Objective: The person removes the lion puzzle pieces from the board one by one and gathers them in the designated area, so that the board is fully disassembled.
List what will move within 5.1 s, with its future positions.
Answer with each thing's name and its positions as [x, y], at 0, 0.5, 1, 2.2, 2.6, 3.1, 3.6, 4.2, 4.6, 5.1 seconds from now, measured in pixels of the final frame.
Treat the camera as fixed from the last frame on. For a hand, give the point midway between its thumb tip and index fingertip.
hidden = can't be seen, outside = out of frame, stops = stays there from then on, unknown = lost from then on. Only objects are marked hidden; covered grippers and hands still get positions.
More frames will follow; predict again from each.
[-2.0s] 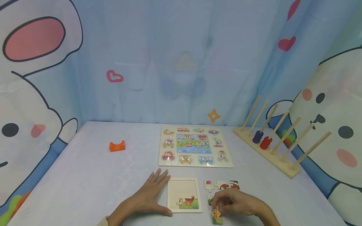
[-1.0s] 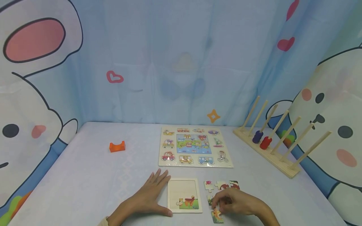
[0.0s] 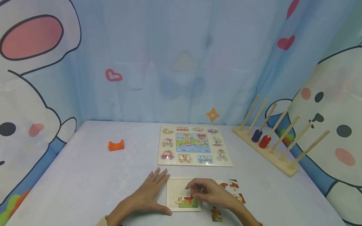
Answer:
right hand: [198, 190] [193, 194] [191, 197] [191, 199] [191, 198] [192, 198] [193, 199] [192, 195] stops

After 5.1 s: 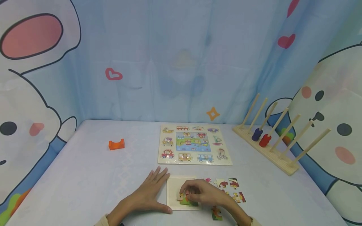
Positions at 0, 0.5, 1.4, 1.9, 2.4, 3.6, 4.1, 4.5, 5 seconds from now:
puzzle piece with lion legs and grass: [185, 199] [193, 189] [229, 204] [230, 212] stops
right hand: [193, 193] [202, 182] [239, 196] [239, 203] [237, 203] [239, 202] [230, 193] [205, 188] [202, 194]

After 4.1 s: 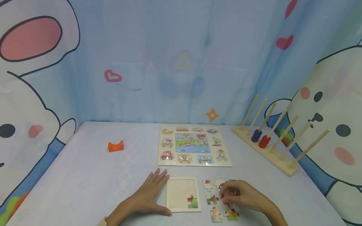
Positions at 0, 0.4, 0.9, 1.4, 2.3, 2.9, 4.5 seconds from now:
green and brown corner puzzle piece: [192, 203] [192, 203] [192, 203] [192, 202] [192, 202] [192, 202] [236, 198]
right hand: [230, 194] [204, 190] [201, 196] [202, 198] [203, 196] [203, 196] [243, 189]

